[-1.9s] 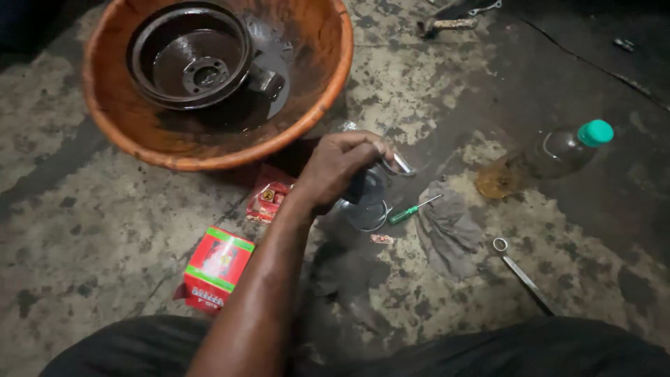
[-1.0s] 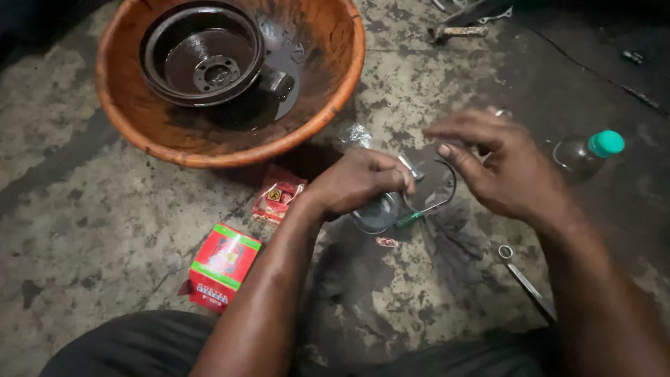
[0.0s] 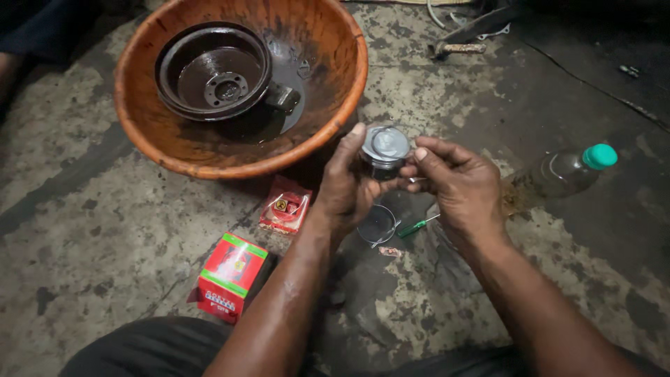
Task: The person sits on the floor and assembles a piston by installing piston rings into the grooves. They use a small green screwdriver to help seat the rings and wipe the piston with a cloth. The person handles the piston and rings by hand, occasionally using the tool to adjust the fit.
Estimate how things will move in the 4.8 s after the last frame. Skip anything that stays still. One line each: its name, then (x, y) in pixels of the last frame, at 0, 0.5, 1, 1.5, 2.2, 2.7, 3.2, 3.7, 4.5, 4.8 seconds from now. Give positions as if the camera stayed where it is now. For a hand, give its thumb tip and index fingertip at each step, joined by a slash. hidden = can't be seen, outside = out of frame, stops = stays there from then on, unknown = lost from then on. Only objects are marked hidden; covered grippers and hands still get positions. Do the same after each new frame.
silver piston: (384, 152) (383, 155) (388, 152) (392, 150) (390, 145) (391, 139) (390, 134) (377, 139) (381, 133) (382, 133)
thin metal piston ring: (394, 148) (390, 152) (394, 142) (395, 136) (390, 131) (392, 128) (391, 126) (377, 131) (382, 125) (383, 125)
left hand: (361, 130)/(394, 135) (365, 142)/(392, 138) (356, 126)/(398, 136) (367, 131)/(402, 134) (365, 134)/(397, 127) (361, 132)/(380, 111) (357, 134)/(373, 105) (339, 133)/(372, 115) (341, 123)/(368, 107) (342, 128)/(363, 109)
right hand: (420, 152)/(414, 142) (413, 165)/(407, 153) (425, 154)/(419, 147) (413, 160)/(413, 145) (409, 162)/(414, 147) (409, 159)/(415, 146) (402, 159)/(414, 131) (386, 170)/(401, 136) (391, 158)/(403, 127) (391, 161)/(407, 121)

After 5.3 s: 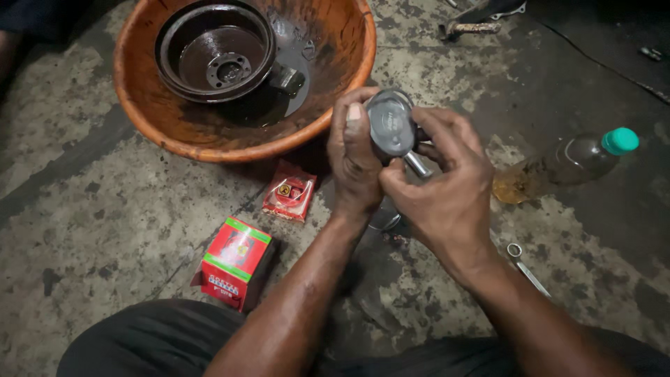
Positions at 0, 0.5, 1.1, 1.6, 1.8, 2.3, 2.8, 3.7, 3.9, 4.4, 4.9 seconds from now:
silver piston: (390, 128) (401, 135) (408, 140) (422, 159) (426, 162) (433, 164) (435, 163) (438, 163) (438, 163) (430, 170) (374, 111)
thin metal piston ring: (390, 120) (404, 131) (411, 138) (429, 154) (435, 157) (439, 161) (441, 161) (444, 160) (444, 160) (438, 167) hidden
left hand: (351, 110)/(376, 94) (365, 112)/(393, 106) (371, 118)/(399, 109) (394, 105)/(440, 129) (405, 111)/(442, 141) (407, 109)/(438, 134) (410, 105)/(425, 128) (409, 107)/(425, 123) (408, 112)/(427, 129) (417, 117)/(444, 146) (368, 106)/(387, 96)
right hand: (394, 161)/(415, 109) (403, 173)/(425, 113) (403, 186)/(428, 111) (448, 197)/(426, 124) (452, 200)/(430, 132) (456, 202)/(428, 131) (456, 200)/(430, 128) (457, 203)/(432, 132) (457, 202)/(435, 131) (451, 208)/(433, 123) (400, 184)/(398, 174)

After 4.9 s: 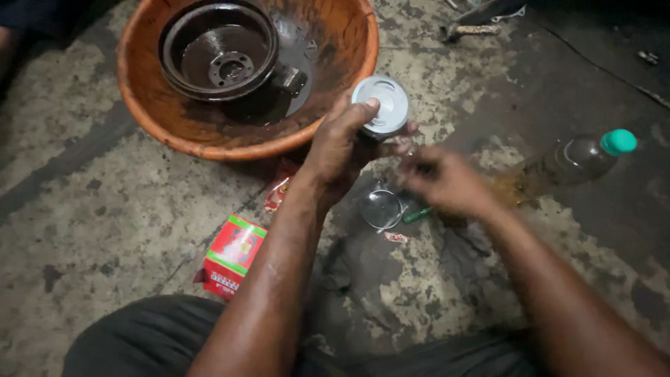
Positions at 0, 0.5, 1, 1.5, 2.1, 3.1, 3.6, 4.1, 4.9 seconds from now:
silver piston: (380, 107) (379, 107) (373, 102) (371, 106) (399, 138) (421, 151) (424, 150) (426, 152) (433, 169)
thin metal piston ring: (381, 209) (381, 209) (380, 212) (385, 216) (427, 149) (432, 145) (434, 148) (439, 151) (457, 163)
left hand: (374, 102)/(394, 92) (374, 102)/(384, 89) (367, 98)/(377, 83) (358, 91)/(377, 86) (380, 118)/(398, 101) (400, 122)/(423, 110) (405, 123)/(425, 110) (406, 123)/(429, 110) (419, 127)/(454, 122)
right hand: (404, 181)/(402, 171) (386, 197)/(387, 189) (382, 240)/(383, 227) (383, 225)/(378, 221) (453, 144)/(446, 137) (454, 140)/(448, 128) (456, 141)/(449, 126) (456, 145)/(448, 129) (449, 187)/(443, 94)

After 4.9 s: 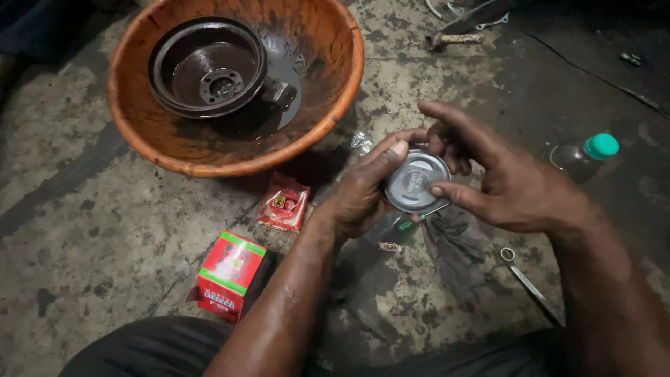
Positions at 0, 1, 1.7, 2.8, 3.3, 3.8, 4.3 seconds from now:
silver piston: (416, 181) (420, 179) (432, 185) (416, 185) (411, 153) (384, 152) (386, 152)
thin metal piston ring: (419, 183) (423, 181) (434, 187) (418, 185) (412, 152) (385, 149) (385, 149)
left hand: (399, 142)/(433, 134) (396, 145)/(428, 134) (407, 152)/(438, 138) (391, 138)/(426, 151) (376, 131)/(412, 127) (347, 132)/(391, 131) (350, 138)/(383, 132)
right hand: (432, 198)/(420, 109) (420, 220)/(398, 117) (434, 228)/(406, 130) (425, 224)/(395, 144) (401, 184)/(417, 122) (405, 170)/(403, 131) (399, 168)/(403, 133)

